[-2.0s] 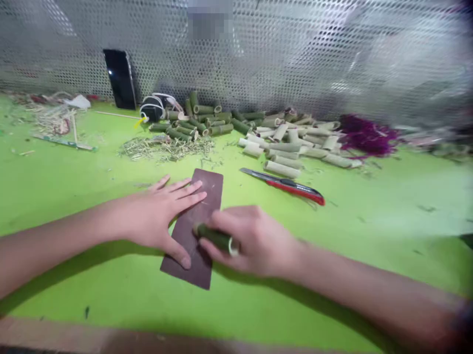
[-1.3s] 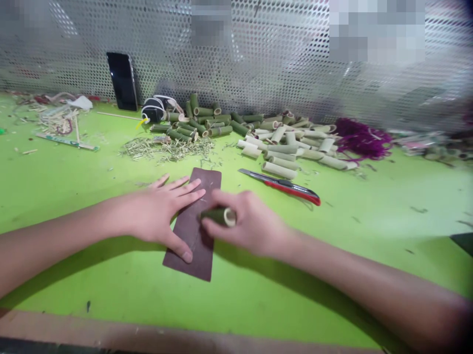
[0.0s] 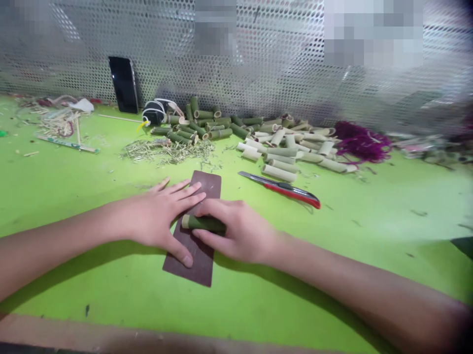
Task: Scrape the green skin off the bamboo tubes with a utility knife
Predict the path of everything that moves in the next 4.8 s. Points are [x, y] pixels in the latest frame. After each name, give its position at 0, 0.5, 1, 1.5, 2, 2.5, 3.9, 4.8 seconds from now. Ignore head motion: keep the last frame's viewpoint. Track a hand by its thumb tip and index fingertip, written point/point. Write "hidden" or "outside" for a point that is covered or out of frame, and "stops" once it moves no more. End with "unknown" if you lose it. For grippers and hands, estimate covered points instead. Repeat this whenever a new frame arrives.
green bamboo tube: [203, 224] [212, 226] [211, 232] [209, 240] [210, 236] [199, 236] [205, 219] [209, 192]
right hand: [198, 227]/[196, 218] [202, 220]/[209, 224] [201, 233]/[199, 226] [202, 234]/[200, 228] [203, 233]/[203, 226] [193, 236]/[201, 233] [196, 226]/[204, 227] [197, 214]/[203, 217]

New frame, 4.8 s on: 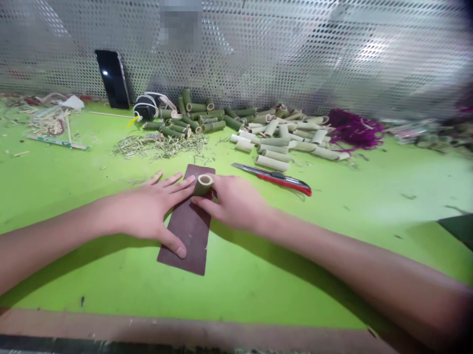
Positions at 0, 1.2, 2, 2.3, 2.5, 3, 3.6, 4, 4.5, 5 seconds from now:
green bamboo tube: [203, 185] [213, 226] [204, 233] [204, 244] [207, 214] [211, 194] [206, 207] [202, 221] [199, 226] [215, 186]
right hand: [191, 207]/[198, 210] [194, 231]/[201, 230] [188, 234]/[197, 230] [188, 241]/[197, 237] [193, 223]/[197, 220] [200, 206]/[203, 206] [194, 216]/[200, 215] [190, 228]/[197, 223] [191, 223]/[196, 216] [200, 205]/[206, 206]

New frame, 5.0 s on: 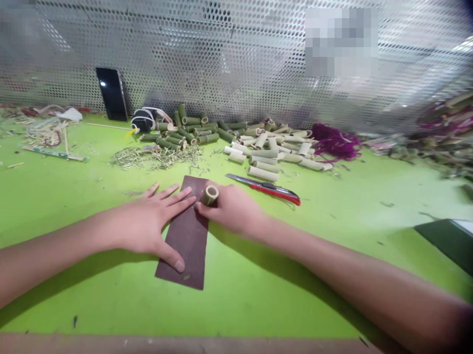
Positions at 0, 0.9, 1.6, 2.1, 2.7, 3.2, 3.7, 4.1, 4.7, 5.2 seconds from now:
green bamboo tube: [210, 196] [209, 198] [197, 232] [203, 228] [198, 242] [211, 213] [203, 210] [199, 217] [206, 226] [209, 203]
right hand: [196, 214]/[202, 215] [194, 216]/[203, 221] [190, 234]/[194, 227] [189, 233]/[189, 228] [193, 235]/[206, 242] [201, 221]/[216, 227] [199, 223]/[204, 224] [205, 231]/[197, 221] [200, 225]/[199, 223] [196, 214]/[198, 211]

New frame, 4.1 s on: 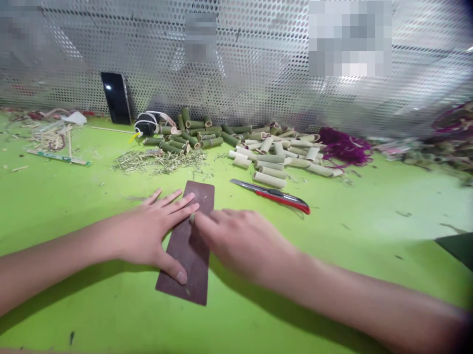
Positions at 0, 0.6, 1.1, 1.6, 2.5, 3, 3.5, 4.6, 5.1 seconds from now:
green bamboo tube: [201, 223] [208, 234] [212, 209] [206, 241] [214, 209] [204, 238] [205, 247] [197, 241] [201, 225]
right hand: [207, 239]/[199, 228] [203, 232]/[202, 230] [198, 220]/[200, 217] [193, 239]/[194, 235] [201, 214]/[206, 217] [194, 233]/[202, 241] [198, 238]/[200, 234] [190, 244]/[201, 240] [193, 232]/[203, 233]

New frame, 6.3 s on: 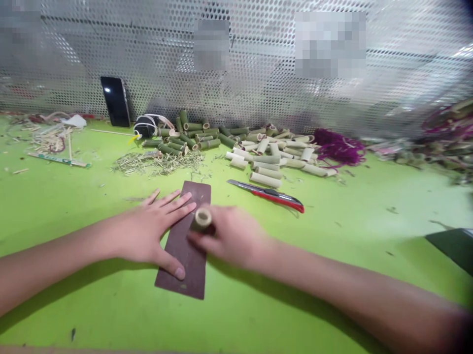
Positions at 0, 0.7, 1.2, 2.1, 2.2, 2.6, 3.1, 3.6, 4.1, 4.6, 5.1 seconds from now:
green bamboo tube: [201, 220] [194, 246] [221, 179] [198, 205] [197, 207] [205, 205] [237, 167] [278, 174] [275, 184] [208, 212] [201, 203]
brown sandpaper sheet: [184, 239] [183, 239] [183, 239] [184, 239] [184, 239] [184, 239] [152, 224] [139, 214] [144, 208] [121, 224] [121, 224]
left hand: [185, 276]/[194, 201] [183, 279]/[194, 200] [184, 278]/[195, 200] [194, 219]/[192, 205] [192, 217]/[188, 206] [183, 207]/[184, 215] [185, 229]/[178, 226] [173, 204]/[165, 207] [172, 203]/[167, 208] [219, 197]/[212, 193] [207, 187]/[200, 194]
right hand: [192, 229]/[200, 228] [190, 244]/[198, 233] [203, 194]/[218, 204] [197, 196]/[199, 203] [196, 196]/[199, 206] [204, 189]/[202, 210] [230, 159]/[229, 172] [266, 173]/[267, 180] [263, 193]/[266, 186] [197, 221]/[202, 216] [253, 191]/[250, 187]

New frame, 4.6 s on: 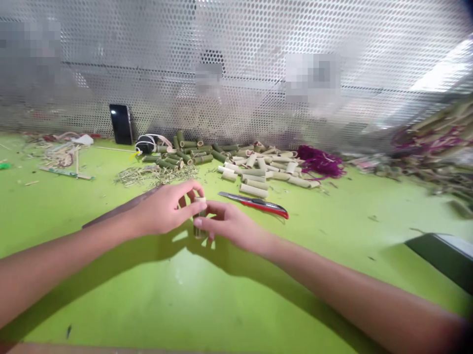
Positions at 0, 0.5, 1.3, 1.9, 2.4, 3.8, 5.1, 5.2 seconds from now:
green bamboo tube: [200, 218] [194, 212] [185, 213] [190, 206] [191, 213] [185, 217] [188, 221] [188, 221]
red and black utility knife: [257, 204] [252, 201] [233, 195] [218, 223] [216, 223] [209, 223] [214, 229] [215, 228]
left hand: [208, 204]/[203, 201] [199, 197]/[194, 204] [191, 197]/[182, 206] [190, 193]/[185, 198] [191, 196]/[184, 206] [197, 210]/[182, 213] [203, 221]/[187, 216] [203, 220]/[187, 217]
right hand: [189, 225]/[194, 222] [242, 202]/[241, 198] [231, 201]/[230, 200] [214, 221]/[211, 217] [212, 224]/[211, 218] [203, 225]/[209, 227] [209, 232]/[215, 239] [209, 232]/[215, 238]

